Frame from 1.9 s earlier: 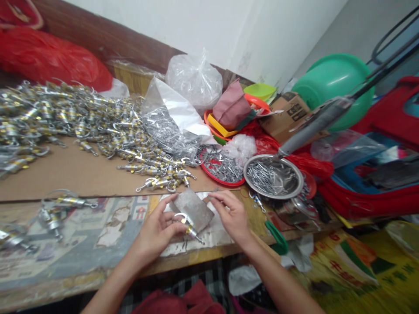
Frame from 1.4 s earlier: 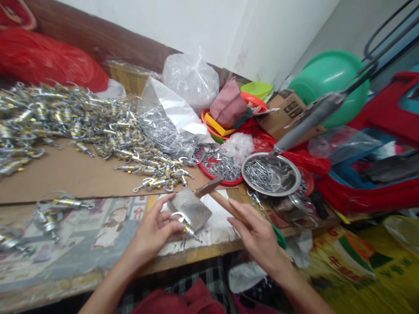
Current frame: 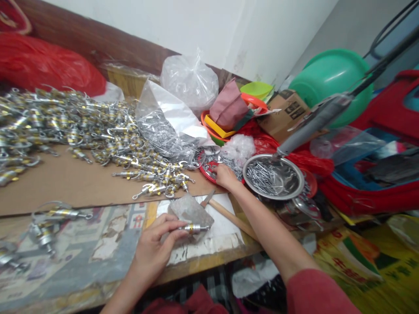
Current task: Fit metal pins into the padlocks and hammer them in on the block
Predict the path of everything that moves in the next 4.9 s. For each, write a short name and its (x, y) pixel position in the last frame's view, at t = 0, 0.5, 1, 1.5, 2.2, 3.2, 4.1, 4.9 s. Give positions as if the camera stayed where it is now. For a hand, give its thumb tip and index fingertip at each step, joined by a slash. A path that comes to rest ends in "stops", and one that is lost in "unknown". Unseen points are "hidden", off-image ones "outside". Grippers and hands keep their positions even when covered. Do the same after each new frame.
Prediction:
wooden-handled hammer: (233, 219) (233, 219) (233, 219) (233, 219) (233, 219) (233, 219) (233, 219) (246, 223)
silver and brass padlock: (192, 228) (193, 230) (185, 229) (186, 233) (191, 234) (185, 235) stops
left hand: (183, 228)/(190, 226) (185, 232)/(190, 230) (185, 232)/(183, 211) (184, 234)/(193, 233) (188, 233)/(190, 237) (190, 237)/(177, 205) (187, 237)/(177, 201) (188, 236)/(176, 200)
right hand: (213, 176)/(212, 174) (219, 174)/(217, 174) (195, 228)/(182, 210) (194, 231)/(185, 207) (205, 248)/(192, 245) (219, 170)/(215, 168) (197, 235)/(181, 231) (236, 232)/(228, 212)

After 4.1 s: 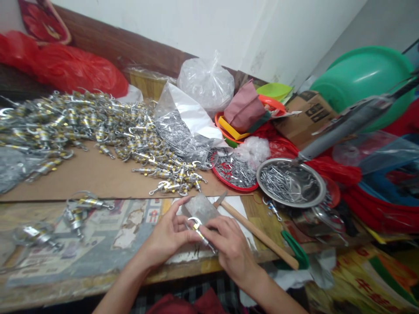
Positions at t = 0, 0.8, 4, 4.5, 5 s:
wooden-handled hammer: (253, 229) (264, 226) (244, 236) stops
grey metal block: (201, 212) (201, 212) (201, 212) (200, 222) (205, 220)
right hand: (212, 235)/(196, 229) (252, 235)/(245, 214) unknown

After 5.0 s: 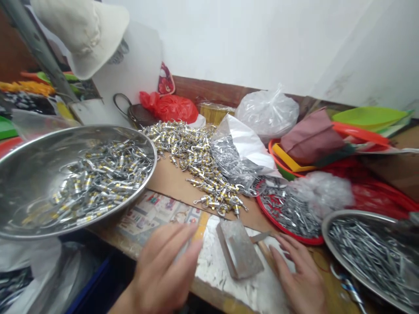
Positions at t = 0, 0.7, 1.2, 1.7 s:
silver and brass padlock: hidden (190, 215) (186, 240) (182, 243)
right hand: (277, 248)/(276, 237) (273, 206)/(271, 204) (261, 213)/(261, 199) (226, 292)/(214, 276)

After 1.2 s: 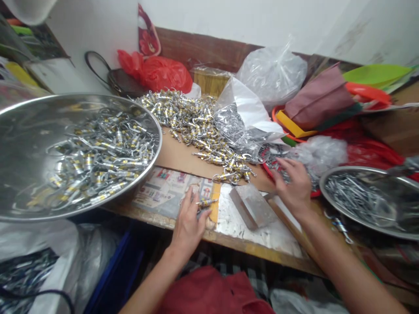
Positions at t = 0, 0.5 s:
left hand: (207, 208)/(203, 192) (207, 226)/(197, 208)
right hand: (274, 174)/(273, 162) (248, 238)/(237, 229)

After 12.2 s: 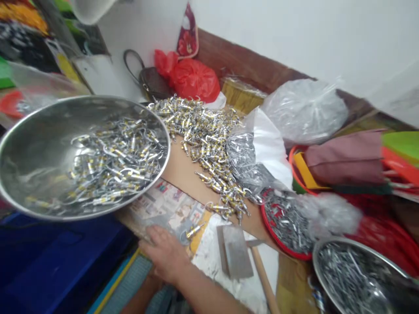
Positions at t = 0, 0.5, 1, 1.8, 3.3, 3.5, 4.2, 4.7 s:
silver and brass padlock: (192, 233) (192, 233) (192, 233) (206, 250) (220, 237) (219, 241) (222, 249) (228, 257)
grey metal block: (235, 251) (235, 251) (235, 251) (230, 243) (222, 235) stops
right hand: (151, 261)/(139, 244) (145, 255)/(144, 242) (155, 245)/(153, 240) (226, 255)/(237, 237) (241, 224)/(246, 218) (229, 233)/(238, 226) (221, 258)/(229, 248) (235, 271)/(225, 261)

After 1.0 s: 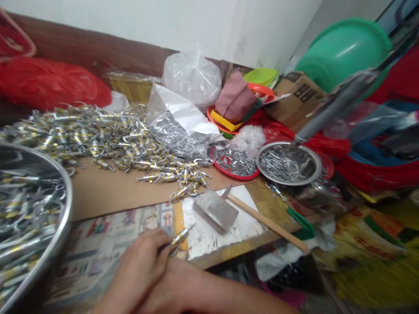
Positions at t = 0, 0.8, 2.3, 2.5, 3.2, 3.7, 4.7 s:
silver and brass padlock: (180, 237) (192, 239) (197, 215) (197, 218) (203, 221) (211, 220) (198, 228)
grey metal block: (215, 211) (210, 212) (200, 213) stops
left hand: (167, 245)/(171, 250) (184, 237)/(192, 237) (191, 219)/(189, 215) (190, 219)/(191, 220) (194, 216)/(197, 218) (205, 219)/(205, 221) (196, 228)/(178, 211)
right hand: (137, 302)/(130, 300) (214, 225)/(211, 202) (206, 188)/(207, 181) (201, 203)/(203, 190) (208, 229)/(206, 213) (223, 225)/(210, 226) (206, 237)/(202, 213)

